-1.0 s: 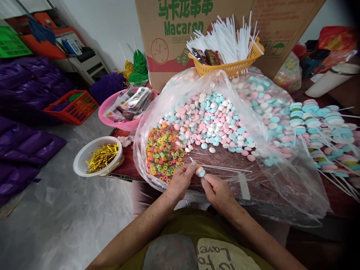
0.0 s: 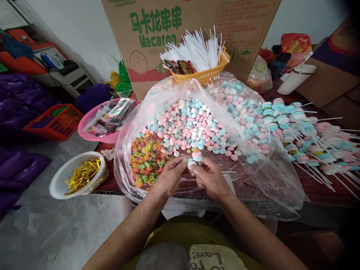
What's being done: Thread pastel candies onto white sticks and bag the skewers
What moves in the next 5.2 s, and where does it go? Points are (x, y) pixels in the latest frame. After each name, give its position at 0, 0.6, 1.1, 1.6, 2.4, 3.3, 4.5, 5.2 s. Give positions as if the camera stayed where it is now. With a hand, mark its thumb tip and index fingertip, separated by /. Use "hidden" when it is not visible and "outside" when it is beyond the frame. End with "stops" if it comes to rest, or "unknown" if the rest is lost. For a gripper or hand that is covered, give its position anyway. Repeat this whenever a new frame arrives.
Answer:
white stick skewered with pastel candies: (197, 156) (195, 179) (192, 181) (187, 179) (183, 180) (182, 182) (182, 184) (191, 168)
blue and white candy pair: (191, 165) (177, 163) (181, 171) (182, 175) (178, 175) (177, 178) (177, 179) (189, 164)
left hand: (190, 160)/(193, 159) (183, 168)/(179, 159) (181, 178)/(182, 167) (186, 180)/(184, 171) (166, 167)/(166, 167) (170, 174)/(169, 168) (172, 171)/(170, 174) (176, 155)/(178, 155)
right hand: (192, 164)/(195, 167) (204, 188)/(206, 198) (207, 196)/(203, 197) (196, 187)/(195, 193) (191, 189)/(195, 200) (193, 194)/(197, 203) (193, 197)/(200, 208) (196, 176)/(197, 184)

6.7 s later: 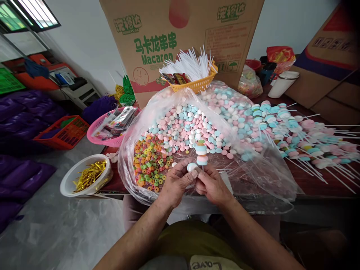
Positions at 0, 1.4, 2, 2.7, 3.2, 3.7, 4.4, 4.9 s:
white stick skewered with pastel candies: (201, 154) (197, 177) (189, 174) (184, 174) (189, 174) hidden hidden hidden
thin white stick: hidden hidden hidden hidden hidden hidden (220, 171) (236, 205)
blue and white candy pair: (201, 151) (193, 175) (186, 171) (181, 170) (185, 171) hidden hidden hidden
blue and white candy pair: (192, 167) (185, 165) (179, 163) (178, 165) hidden hidden hidden hidden
left hand: (195, 171)/(192, 160) (184, 170)/(185, 163) (176, 155)/(180, 160) (182, 155)/(180, 161) (176, 146)/(179, 155) (188, 169)/(186, 168) (208, 152)/(210, 153) (197, 155)/(194, 157)
right hand: (195, 168)/(194, 174) (215, 189)/(210, 196) (206, 186)/(200, 189) (190, 186)/(186, 185) (200, 184)/(199, 184) unknown

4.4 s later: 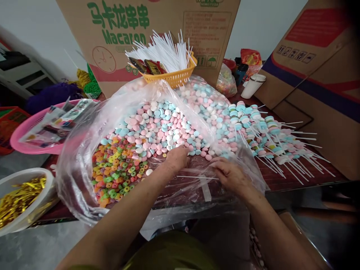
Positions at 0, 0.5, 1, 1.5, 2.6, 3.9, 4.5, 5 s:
white stick skewered with pastel candies: hidden hidden hidden (188, 181) (178, 186) (162, 194) (160, 189) (160, 189)
thin white stick: (198, 178) (215, 214) (185, 224) (164, 230) stops
round blue candy: hidden hidden hidden (158, 169) (164, 185) (146, 184) (147, 182) (155, 184)
round white candy: hidden (168, 165) hidden hidden hidden (143, 182) (144, 180) (157, 181)
left hand: (186, 156)/(189, 156) (173, 162)/(171, 163) (178, 162)/(176, 160) (153, 164)/(151, 161) (158, 182)/(158, 178) (150, 189)/(145, 176) (147, 187)/(142, 173) (153, 190)/(154, 181)
right hand: (215, 168)/(210, 171) (195, 151)/(193, 151) (184, 164)/(179, 165) (196, 173)/(194, 175) (167, 185)/(171, 182) (172, 203)/(160, 192) (173, 199)/(165, 188) (171, 200)/(164, 192)

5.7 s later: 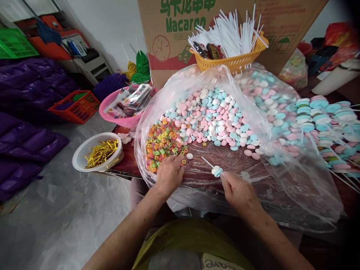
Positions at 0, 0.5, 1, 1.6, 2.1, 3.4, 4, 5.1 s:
white stick skewered with pastel candies: (216, 170) (213, 179) (211, 178) (210, 178) (198, 180) (202, 176) (205, 174) (210, 170)
round blue candy: (218, 173) (215, 181) (213, 180) (212, 181) (201, 182) (204, 178) (207, 177) (211, 172)
round white candy: (215, 170) (212, 178) (210, 178) (208, 178) (197, 179) (201, 175) (203, 174) hidden
left hand: (187, 169)/(188, 160) (139, 139)/(141, 135) (126, 130)/(129, 125) (161, 169)/(163, 169) (180, 169)/(176, 167) (190, 168)/(184, 167) (192, 162)/(188, 160) (210, 166)/(205, 167)
right hand: (220, 179)/(220, 187) (217, 187)/(218, 192) (216, 188)/(214, 188) (215, 188)/(213, 191) (210, 188)/(206, 193) (213, 185)/(209, 190) (216, 183)/(211, 186) (217, 177)/(213, 184)

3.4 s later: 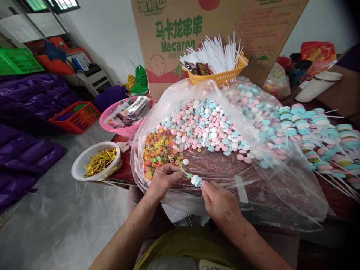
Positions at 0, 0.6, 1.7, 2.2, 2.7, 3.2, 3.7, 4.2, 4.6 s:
white stick skewered with pastel candies: (195, 180) (198, 178) (203, 174) (213, 150) (200, 160) (210, 159) (213, 164) (205, 185) (206, 183)
round blue candy: (198, 182) (200, 181) (205, 176) (214, 152) (200, 163) (211, 162) (213, 168) (209, 188) (210, 185)
round white candy: (195, 179) (197, 178) hidden hidden (199, 160) (210, 158) (213, 163) (205, 185) (206, 181)
green candy ring: (190, 175) (191, 175) hidden hidden (199, 154) (211, 153) (214, 158) (201, 180) (201, 178)
round blue candy: hidden hidden hidden hidden hidden (202, 170) (196, 171) (185, 165) (189, 170)
round white candy: (186, 162) (186, 162) (186, 162) (183, 163) (186, 163) (190, 164) (195, 170) (184, 164) (187, 168)
left hand: (183, 173)/(179, 172) (185, 167)/(183, 165) (202, 170)/(199, 171) (189, 163)/(188, 160) (196, 164)/(195, 160) (194, 165)/(192, 162) (202, 176)/(201, 165) (187, 169)/(185, 161) (185, 177)/(190, 168)
right hand: (206, 188)/(203, 193) (209, 186)/(205, 189) (210, 181)/(207, 188) (212, 155)/(216, 158) (196, 169)/(198, 171) (204, 169)/(208, 173) (201, 170)/(205, 174) (213, 195)/(215, 206) (222, 200)/(216, 196)

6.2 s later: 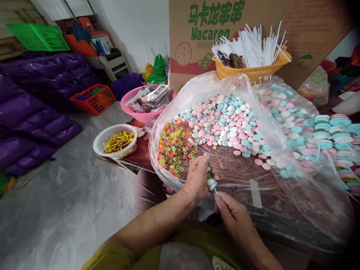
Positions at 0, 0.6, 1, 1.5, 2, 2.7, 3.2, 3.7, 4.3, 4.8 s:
white stick skewered with pastel candies: (211, 181) (221, 175) (214, 176) (213, 177) (217, 184) (227, 180) (232, 182) (230, 181) (247, 144) (244, 155)
round blue candy: (213, 186) (225, 180) (218, 182) (217, 184) (220, 192) (227, 187) (237, 190) (233, 188) (240, 175) (247, 164)
round white candy: (211, 182) (223, 177) (215, 178) (213, 181) (216, 188) (225, 183) (233, 186) (230, 184) (238, 171) (245, 160)
green candy ring: (209, 176) (220, 173) (213, 174) (210, 176) (214, 183) (224, 179) (230, 181) (227, 179) (236, 167) (244, 155)
round blue candy: (211, 166) (218, 170) (210, 171) (207, 173) (210, 179) (223, 175) (227, 177) (225, 175) (234, 163) (241, 151)
round white candy: (209, 163) (216, 167) (208, 168) (205, 170) (208, 177) (222, 172) (225, 174) (223, 173) (232, 160) (240, 149)
orange candy ring: hidden hidden hidden hidden hidden (220, 169) (222, 170) hidden hidden (238, 144)
left hand: (208, 153)/(208, 167) (200, 159)/(199, 159) (197, 160)/(196, 161) (201, 162)/(198, 160) (209, 166)/(205, 165) (221, 171)/(221, 167) (221, 164)/(217, 163) (228, 170)/(222, 167) (245, 157)/(246, 157) (243, 171)/(247, 172)
right hand: (217, 197)/(219, 210) (224, 185)/(230, 197) (221, 187)/(228, 199) (223, 193)/(222, 200) (231, 206)/(226, 209) (232, 195)/(232, 204) (241, 197)/(242, 209) (237, 194)/(237, 207) (249, 154)/(250, 158) (246, 169)/(244, 169)

